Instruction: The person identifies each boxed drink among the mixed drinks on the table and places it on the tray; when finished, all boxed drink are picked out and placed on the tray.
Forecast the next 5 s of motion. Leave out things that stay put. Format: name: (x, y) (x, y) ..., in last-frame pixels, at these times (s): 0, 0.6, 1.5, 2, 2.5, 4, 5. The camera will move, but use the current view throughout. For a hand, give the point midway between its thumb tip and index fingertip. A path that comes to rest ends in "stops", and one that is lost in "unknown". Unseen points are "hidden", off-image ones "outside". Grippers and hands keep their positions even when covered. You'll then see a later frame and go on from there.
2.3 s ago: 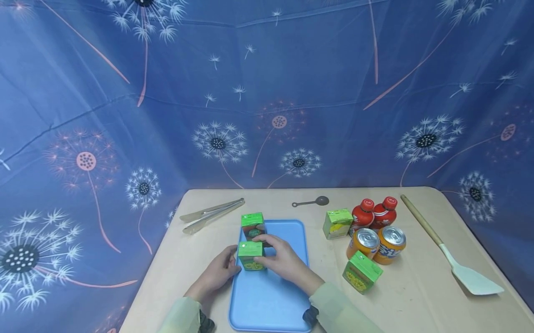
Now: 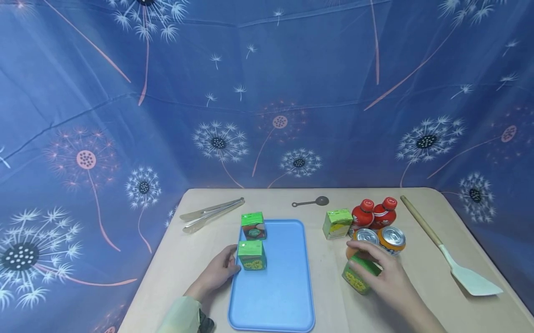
green juice carton: (360, 274) (362, 272) (362, 272) (361, 272) (359, 271) (325, 254) (302, 234)
right hand: (355, 255) (375, 264) (372, 272) (374, 271) (373, 270) (337, 249) (312, 228)

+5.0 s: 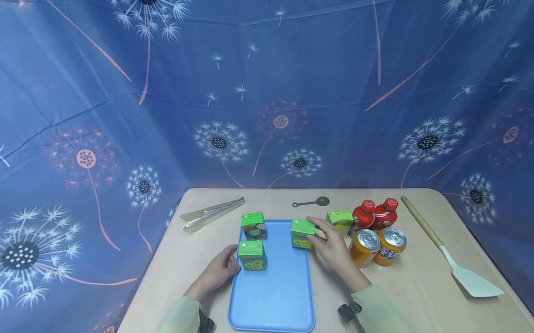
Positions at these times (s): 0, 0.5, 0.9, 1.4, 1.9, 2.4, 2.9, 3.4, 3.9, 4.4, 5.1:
green juice carton: (303, 234) (294, 228) (290, 226) stops
right hand: (313, 229) (304, 222) (300, 218) (297, 216) (300, 217) (320, 216) (339, 220) (347, 219) (345, 220) (343, 223) (342, 225)

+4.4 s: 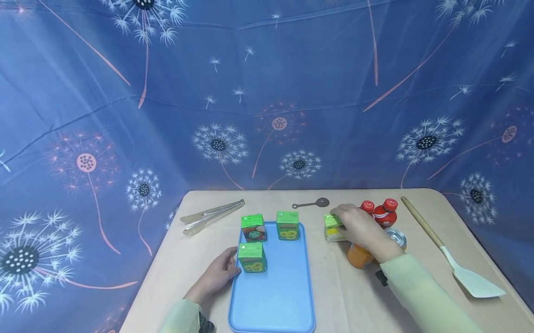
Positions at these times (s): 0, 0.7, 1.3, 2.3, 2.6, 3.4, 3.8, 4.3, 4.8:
yellow-green juice carton: (335, 228) (336, 229) (336, 230) (334, 231) (331, 232) (314, 239) (305, 241) (292, 245) (287, 249)
right hand: (342, 223) (342, 226) (344, 228) (342, 228) (339, 228) (321, 235) (312, 237) (298, 242) (293, 247)

